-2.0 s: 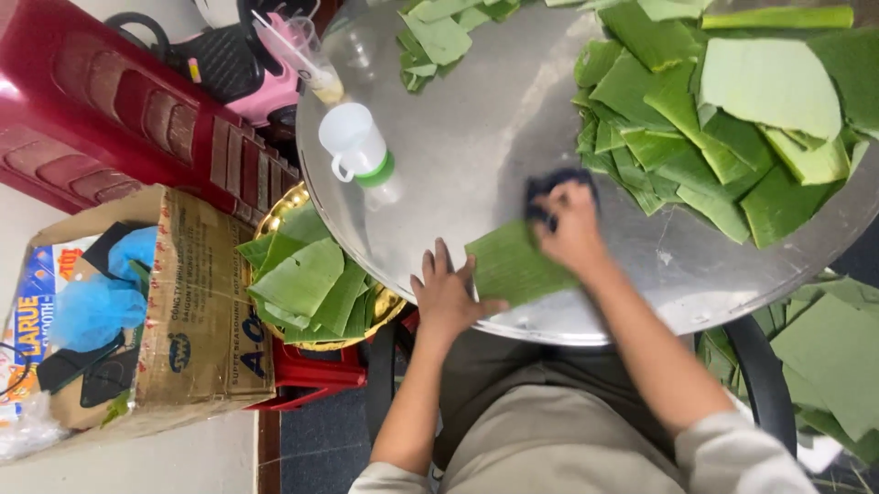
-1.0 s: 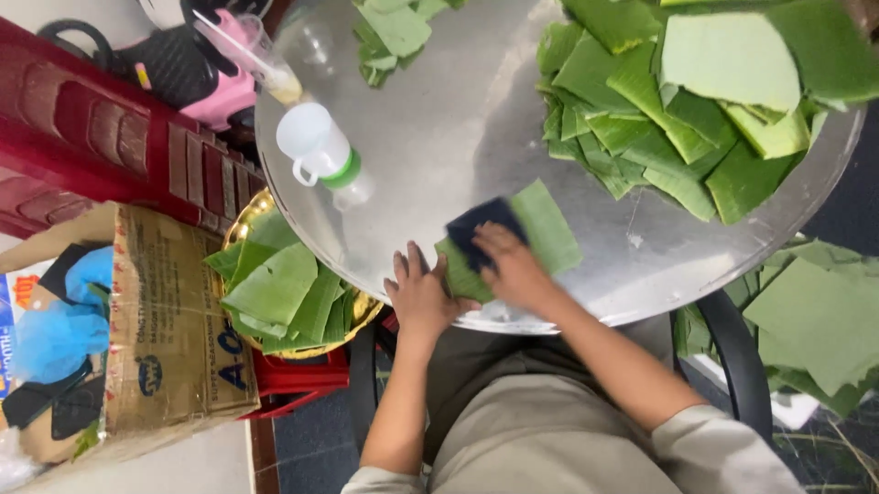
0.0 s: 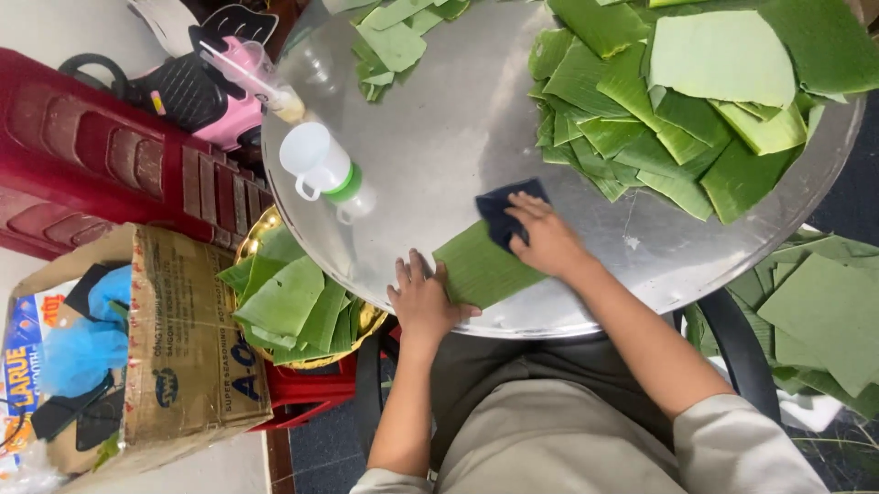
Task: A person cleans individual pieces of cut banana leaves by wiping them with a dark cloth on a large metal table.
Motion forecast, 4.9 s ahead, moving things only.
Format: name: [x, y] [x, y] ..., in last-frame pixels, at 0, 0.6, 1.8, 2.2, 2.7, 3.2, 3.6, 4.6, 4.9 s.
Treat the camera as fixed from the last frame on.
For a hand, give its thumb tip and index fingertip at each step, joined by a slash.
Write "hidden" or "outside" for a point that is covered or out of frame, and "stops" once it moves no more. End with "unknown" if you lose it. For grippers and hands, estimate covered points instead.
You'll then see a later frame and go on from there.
dark cloth: [511, 210] [532, 238] [600, 295] [590, 298] [591, 301] [602, 291] [431, 250] [447, 235] [441, 245]
short rectangular banana leaf piece: [493, 261] [494, 258] [283, 287] stops
long rectangular banana leaf piece: hidden hidden hidden hidden [625, 142] [537, 194] [504, 231] [483, 243] [479, 245]
left hand: [477, 317]/[441, 265] [479, 305]/[443, 265] [322, 301]/[285, 299] [551, 192]/[548, 186] [603, 153]/[602, 155] [480, 267]/[482, 264] [454, 326]/[445, 310] [430, 315]/[425, 314] [393, 287]/[393, 249]
right hand: [514, 240]/[507, 213] [547, 266]/[524, 247] [619, 300]/[601, 279] [607, 308]/[590, 288] [612, 310]/[591, 292] [621, 298]/[605, 273] [431, 288]/[410, 268] [429, 277]/[420, 264] [438, 290]/[420, 281]

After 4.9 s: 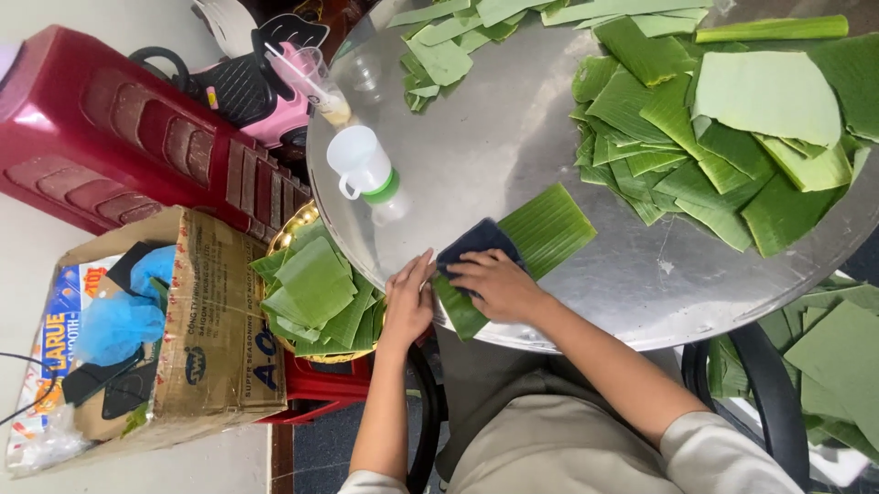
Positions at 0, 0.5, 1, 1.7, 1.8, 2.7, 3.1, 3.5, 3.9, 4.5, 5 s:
dark cloth: [478, 251] [475, 267] [479, 284] [573, 227] [493, 252] [656, 296] [728, 292] [715, 259] [572, 286] [496, 212] [503, 227]
long rectangular banana leaf piece: [515, 255] [511, 259] [512, 260] [495, 258] [503, 254] [527, 287] [507, 309] [550, 246] [538, 261] [558, 279] [554, 269]
left hand: [427, 288]/[431, 250] [427, 302]/[432, 268] [428, 317]/[429, 283] [472, 323]/[453, 300] [471, 322]/[454, 302] [627, 352]/[600, 287] [573, 306]/[582, 302] [472, 225]/[468, 223] [568, 292]/[541, 256] [469, 244]/[472, 233] [465, 251]/[463, 246]
right hand: [471, 296]/[453, 285] [468, 311]/[455, 302] [483, 335]/[447, 327] [540, 244]/[524, 225] [494, 281]/[468, 269] [660, 294]/[642, 280] [749, 286]/[747, 259] [738, 251]/[740, 230] [596, 276]/[585, 252] [494, 222]/[485, 202] [492, 253]/[473, 249]

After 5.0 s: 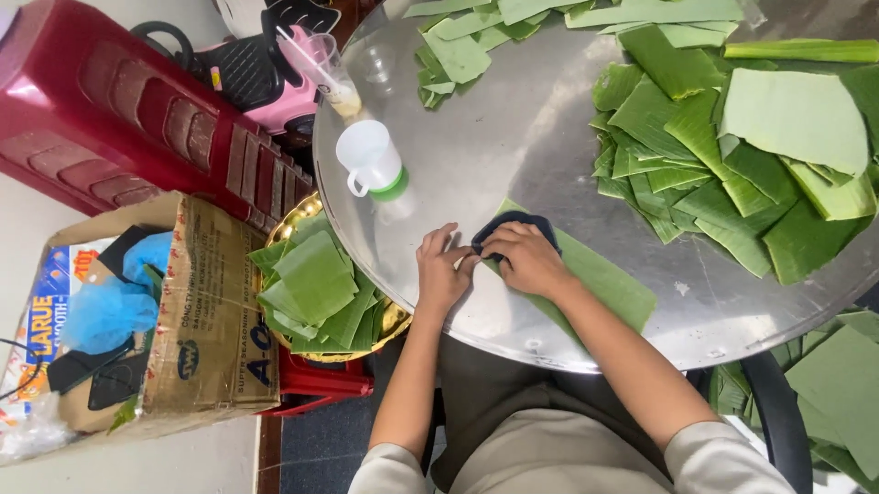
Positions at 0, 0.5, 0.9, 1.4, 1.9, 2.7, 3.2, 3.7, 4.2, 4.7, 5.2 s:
dark cloth: [516, 235] [517, 237] [518, 238] [520, 233] [524, 222] [568, 331] [495, 288] [587, 301] [505, 288] [523, 289] [602, 271]
long rectangular banana leaf piece: [567, 281] [568, 279] [570, 280] [571, 277] [576, 279] [561, 295] [583, 306] [574, 304] [597, 298] [607, 297] [600, 301]
left hand: [476, 257]/[474, 251] [472, 264]/[474, 253] [464, 261]/[473, 247] [470, 267]/[482, 251] [472, 266]/[482, 250] [480, 273]/[479, 257] [475, 314]/[474, 313] [490, 329]/[486, 285] [495, 325]/[470, 252] [501, 329]/[488, 251] [510, 333]/[504, 262]
right hand: [504, 261]/[484, 256] [503, 261]/[484, 262] [505, 263]/[483, 262] [505, 260]/[486, 250] [509, 250]/[488, 231] [570, 334]/[562, 346] [484, 286]/[481, 251] [592, 308]/[568, 282] [494, 305]/[484, 271] [504, 302]/[493, 270] [604, 296]/[590, 268]

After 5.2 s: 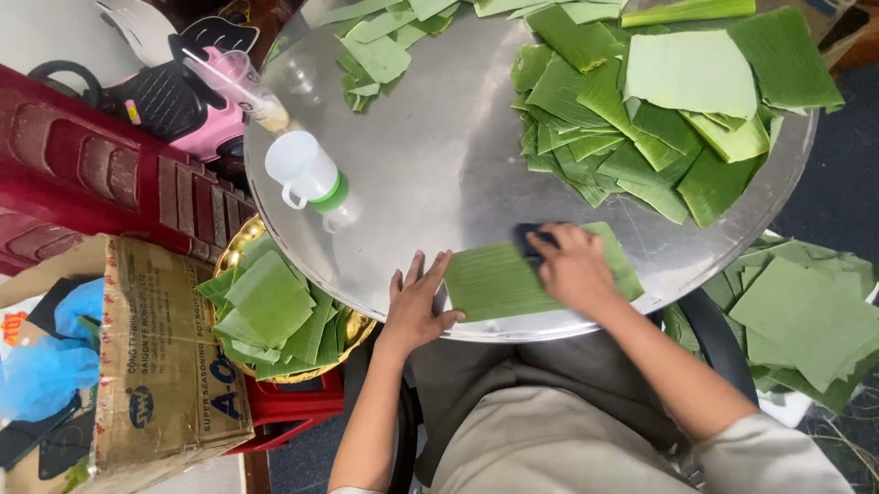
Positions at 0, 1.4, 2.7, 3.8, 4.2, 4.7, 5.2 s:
dark cloth: [544, 246] [460, 293] [598, 233] [480, 235] [489, 236] stops
long rectangular banana leaf piece: [543, 273] [531, 268] [502, 276] [257, 291] [265, 300] stops
white mug with green base: [305, 170] [305, 170] [305, 170] [305, 170] [311, 168] [374, 181] [432, 215]
left hand: [465, 319]/[448, 252] [458, 326]/[415, 261] [406, 299]/[396, 270] [268, 281]/[239, 286] [332, 182]/[316, 190] [366, 207]/[349, 207] [419, 241]/[411, 234]
right hand: [549, 269]/[533, 244] [451, 322]/[438, 286] [611, 236]/[600, 217] [498, 232]/[488, 226] [573, 262]/[564, 256] stops

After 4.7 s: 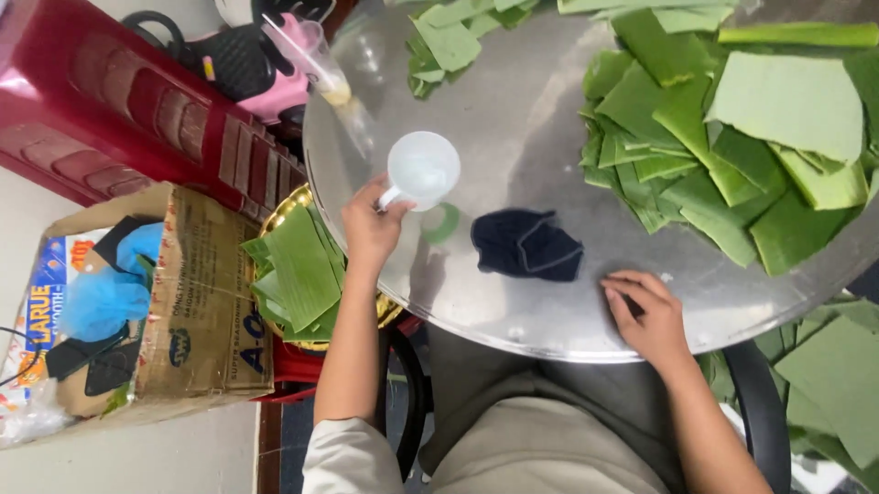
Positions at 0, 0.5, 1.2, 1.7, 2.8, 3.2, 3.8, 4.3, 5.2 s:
dark cloth: [526, 246] [526, 246] [526, 246] [526, 246] [526, 246] [505, 241] [624, 275] [632, 276] [644, 292]
white mug with green base: [423, 173] [474, 214] [452, 202] [484, 207] [405, 183] [345, 182] stops
square dark green banana leaf piece: hidden hidden hidden hidden hidden hidden hidden [643, 162] [580, 203]
left hand: [411, 198]/[395, 195] [457, 239]/[450, 231] [436, 228]/[430, 221] [465, 232]/[458, 223] [398, 210]/[384, 212] [344, 200]/[333, 207] [554, 204]/[553, 194] [611, 173]/[620, 162] [509, 246]/[513, 247]
right hand: [608, 287]/[601, 282] [607, 288]/[598, 283] [606, 287]/[598, 285] [607, 288]/[600, 284] [580, 291]/[576, 277] [533, 255]/[512, 235] [631, 313]/[642, 297] [633, 316]/[644, 297] [643, 310]/[657, 304]

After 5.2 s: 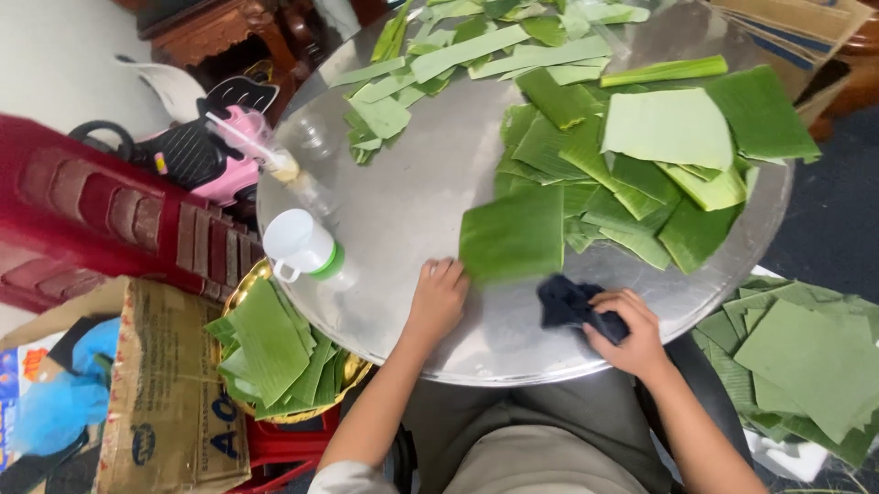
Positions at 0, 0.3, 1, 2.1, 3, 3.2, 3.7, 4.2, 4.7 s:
dark cloth: [580, 306] [550, 317] [512, 295] [428, 329] [407, 319] [429, 342] [433, 275] [413, 294] [484, 260]
square dark green banana leaf piece: [514, 236] [447, 302] [424, 302] [425, 296] [433, 300] [429, 296] [426, 307] stops
left hand: [459, 284]/[463, 285] [388, 354]/[390, 351] [481, 334]/[479, 318] [400, 351]/[388, 337] [385, 354]/[386, 347] [384, 354]/[386, 339] [416, 349]/[384, 333] [422, 355]/[386, 332] [422, 356]/[389, 329]
right hand: [583, 322]/[594, 315] [550, 316]/[554, 303] [513, 280]/[515, 275] [430, 356]/[434, 323] [407, 347]/[387, 333] [435, 368]/[416, 365] [417, 289]/[408, 263] [398, 315]/[389, 294] [467, 274]/[462, 251]

